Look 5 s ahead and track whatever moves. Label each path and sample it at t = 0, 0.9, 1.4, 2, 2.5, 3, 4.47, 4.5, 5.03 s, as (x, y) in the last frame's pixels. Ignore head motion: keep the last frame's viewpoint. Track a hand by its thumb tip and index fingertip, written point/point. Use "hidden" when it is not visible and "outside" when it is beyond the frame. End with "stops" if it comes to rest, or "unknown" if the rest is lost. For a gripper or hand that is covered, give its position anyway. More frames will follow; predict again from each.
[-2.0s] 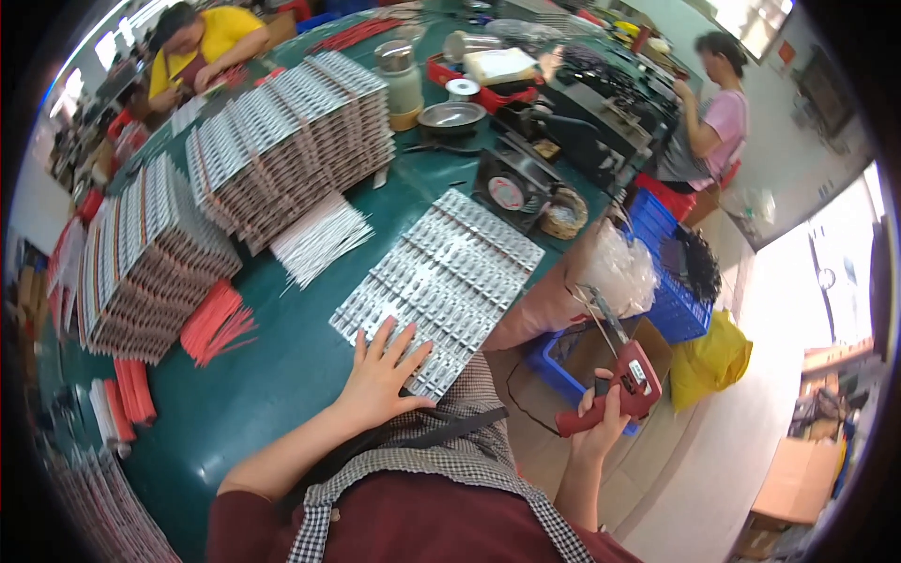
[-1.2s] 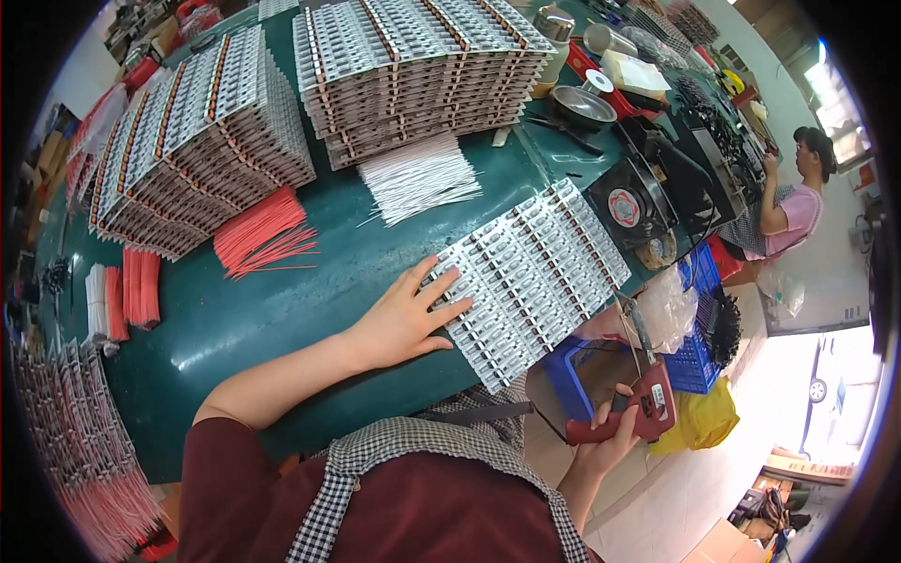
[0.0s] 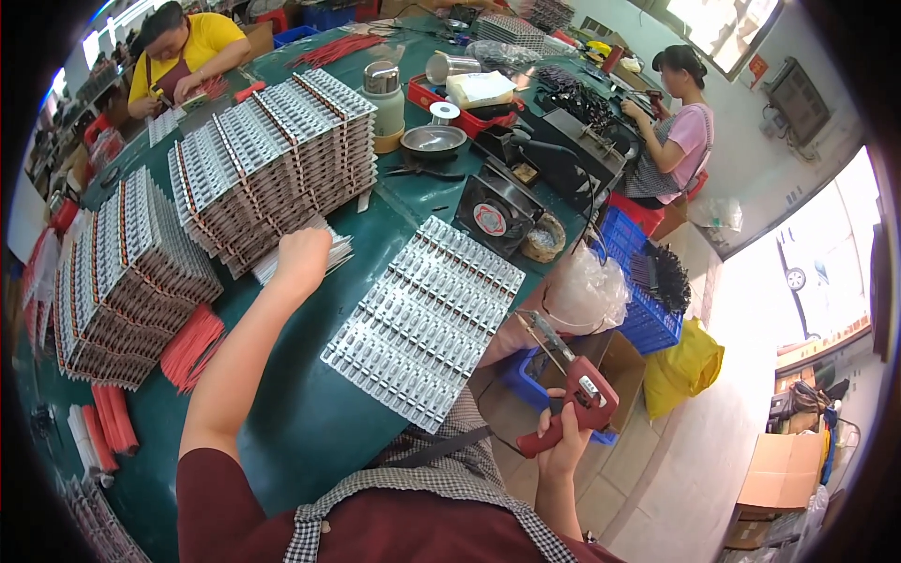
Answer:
red soldering gun: (588, 390) (595, 385) (584, 390) (467, 402) (552, 397) (665, 397) (531, 348) (528, 348) (484, 368)
small bundle of white wires: hidden (282, 296) (315, 349) (371, 422) (297, 258) (284, 263) (338, 327) (351, 344) (395, 445)
left hand: (317, 250)/(317, 255) (278, 277)/(285, 262) (326, 332)/(338, 329) (404, 403)/(410, 408) (319, 244)/(316, 245) (314, 232)/(313, 238) (367, 290)/(373, 287) (384, 316)/(392, 309) (441, 416)/(441, 407)
right hand: (570, 404)/(580, 381) (575, 400)/(582, 378) (552, 406)/(571, 373) (465, 410)/(472, 371) (519, 412)/(551, 374) (610, 430)/(630, 381) (485, 384)/(506, 344) (481, 386)/(502, 344) (444, 407)/(456, 368)

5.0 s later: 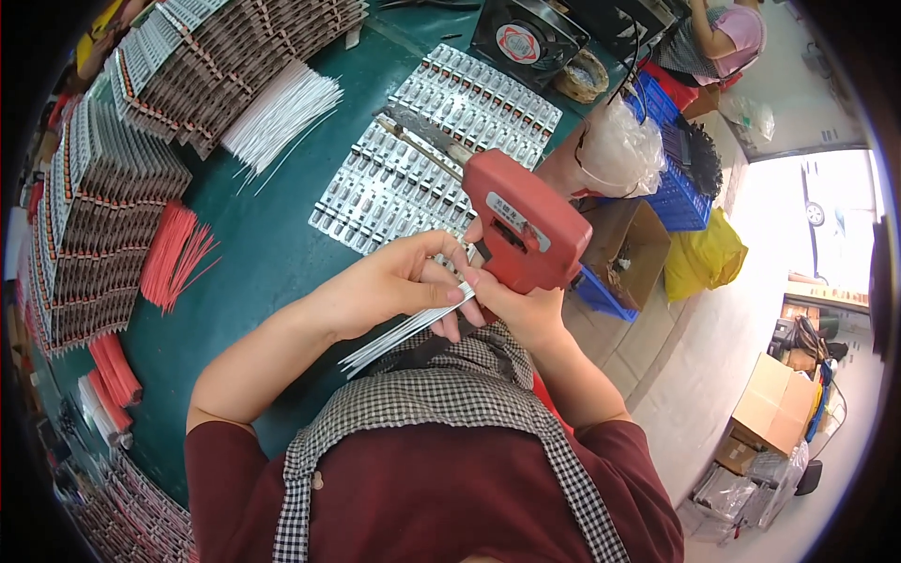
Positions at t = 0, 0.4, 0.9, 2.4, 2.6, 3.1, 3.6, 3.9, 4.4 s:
red soldering gun: (521, 220) (503, 228) (495, 239) (493, 248) (506, 271) (511, 311) (513, 316) (529, 321) (512, 321)
small bundle of white wires: (408, 328) (397, 325) (399, 339) (289, 283) (287, 288) stops
left hand: (466, 284)/(466, 272) (453, 290)/(453, 299) (451, 302)/(455, 304) (324, 268)/(324, 253) (320, 275)/(322, 255) (320, 274)/(320, 246) (319, 265)/(314, 261) (321, 265)/(317, 259) (330, 269)/(326, 260)
right hand: (469, 272)/(483, 218) (459, 277)/(469, 222) (461, 288)/(480, 202) (464, 286)/(475, 229) (470, 324)/(471, 262) (463, 364)/(469, 307) (465, 363)/(471, 311) (473, 370)/(485, 312) (466, 366)/(481, 304)

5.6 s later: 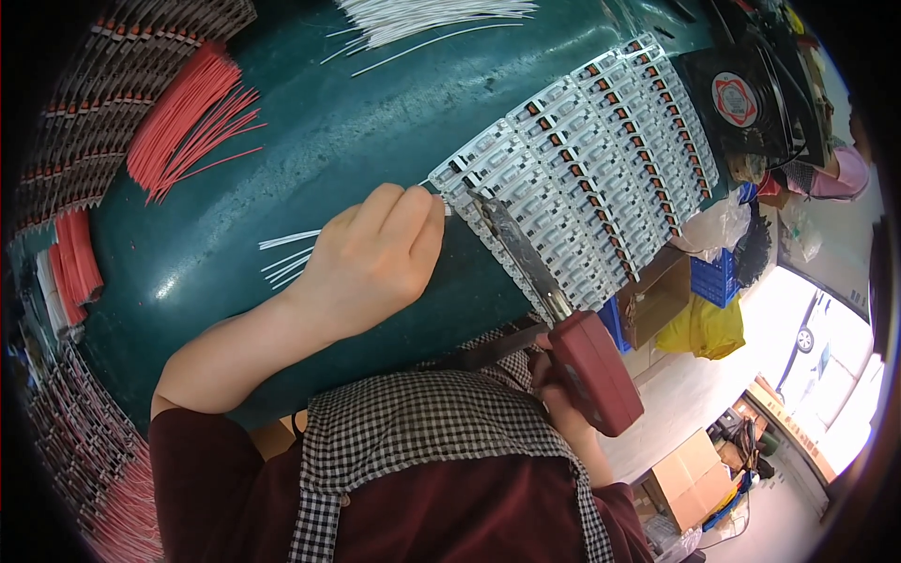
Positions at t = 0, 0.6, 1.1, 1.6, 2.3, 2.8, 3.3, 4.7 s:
red soldering gun: (593, 369) (591, 366) (582, 363) (592, 371) (584, 373) (594, 380) (588, 380) (597, 393)
small bundle of white wires: (349, 235) (360, 244) (360, 248) (361, 243) (371, 256) (382, 267) (386, 269) (392, 274)
left hand: (419, 221)/(422, 212) (424, 244)/(440, 217) (419, 250)/(440, 217) (437, 239)/(441, 226) (434, 257)/(449, 233) (451, 257)/(451, 253) (454, 257)/(453, 251) (460, 285)/(477, 263)
right hand: (516, 390)/(556, 333) (519, 392)/(557, 332) (514, 382)/(562, 323) (523, 397)/(560, 338) (522, 395)/(562, 336) (527, 403)/(562, 346) (529, 402)/(569, 343) (535, 411)/(570, 361)

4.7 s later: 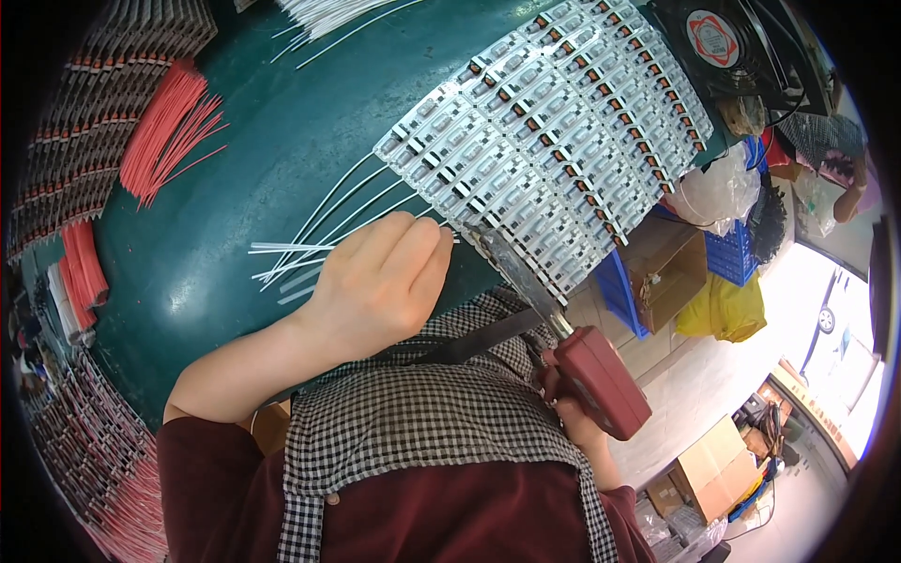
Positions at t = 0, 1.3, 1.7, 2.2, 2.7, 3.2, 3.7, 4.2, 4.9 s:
red soldering gun: (600, 379) (599, 386) (596, 386) (604, 393) (596, 391) (604, 399) (599, 399) (611, 402) (609, 401)
small bundle of white wires: (352, 252) (374, 274) (375, 274) (389, 278) (390, 280) (396, 281) (395, 275) stops
left hand: (426, 260)/(439, 234) (446, 275)/(455, 254) (449, 274)/(456, 258) (458, 285)/(467, 265) (451, 291)/(475, 263) (462, 297)/(481, 274) stops
right hand: (532, 400)/(569, 344) (539, 407)/(570, 354) (540, 407)/(576, 348) (548, 414)/(580, 358) (542, 412)/(580, 353) (554, 417)/(586, 360) (547, 416)/(586, 361) (559, 421)/(592, 365) (555, 423)/(577, 369)

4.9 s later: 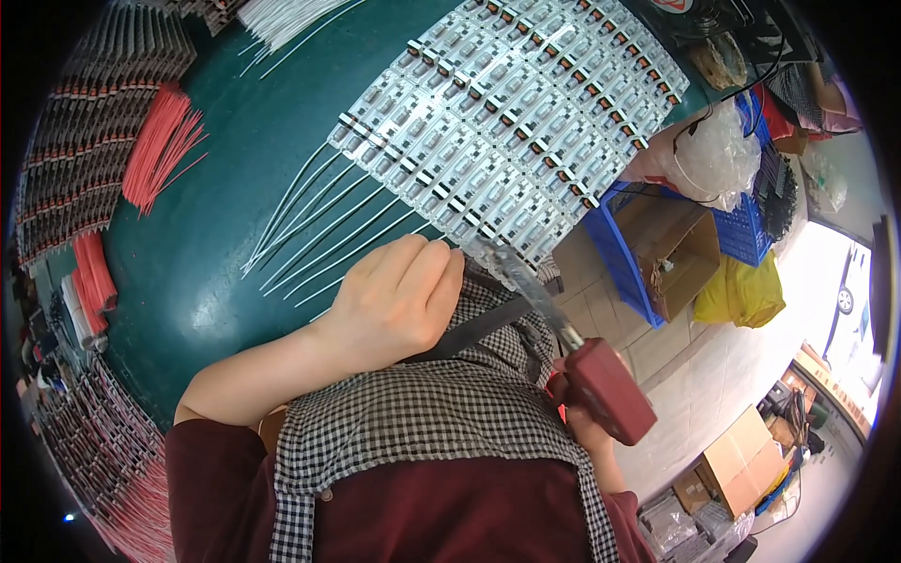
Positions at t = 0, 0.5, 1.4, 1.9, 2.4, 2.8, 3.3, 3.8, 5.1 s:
red soldering gun: (608, 388) (654, 277) (667, 289) (678, 309) (650, 368) (613, 401) (597, 397) (598, 404) (606, 408)
small bundle of white wires: (366, 260) (320, 223) stops
pair of white wires: hidden hidden hidden (385, 87) (373, 266) (391, 295) (394, 291) (394, 292) (403, 292)
left hand: (436, 279)/(450, 252) (391, 170)/(388, 154) outside (439, 72)/(437, 86) (420, 269)/(438, 253) (425, 288)/(444, 261) (435, 279)/(442, 259) (439, 278)/(441, 263) (446, 294)/(461, 273)
right hand: (548, 413)/(573, 356) (647, 312)/(621, 239) (661, 317)/(644, 255) (640, 331)/(656, 268) (583, 351)/(609, 322) (551, 408)/(565, 383) (536, 415)/(572, 355) (536, 415)/(580, 359) (545, 428)/(576, 372)

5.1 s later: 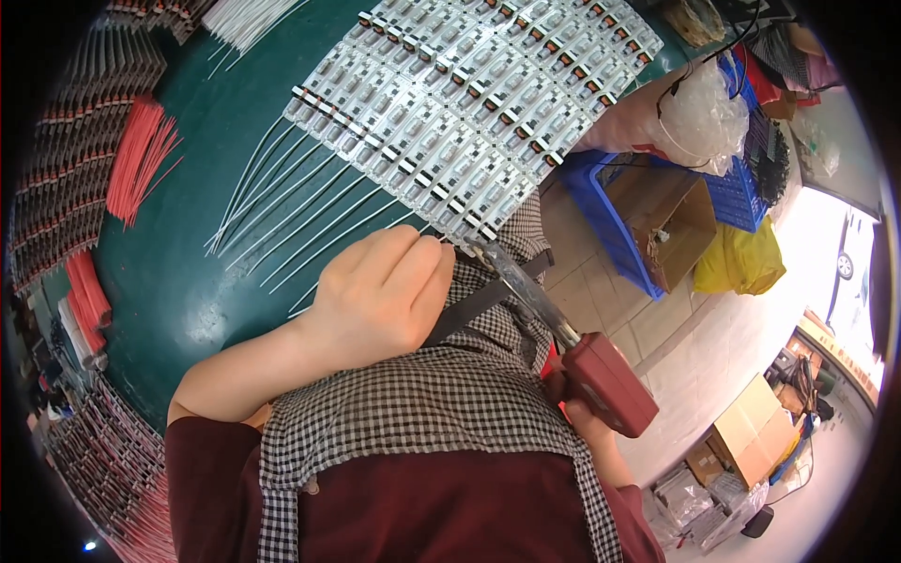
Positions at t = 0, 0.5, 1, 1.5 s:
red soldering gun: (608, 383) (594, 384) (605, 383) (630, 345)
pair of white wires: (387, 277) (389, 281) (401, 281) (413, 281)
left hand: (426, 274)/(439, 249) (435, 276)/(450, 252) (434, 287)/(449, 258) (173, 185)/(160, 155)
right hand: (547, 408)/(574, 346) (542, 401)/(577, 343) (555, 399)/(575, 357) (590, 374)/(589, 318)

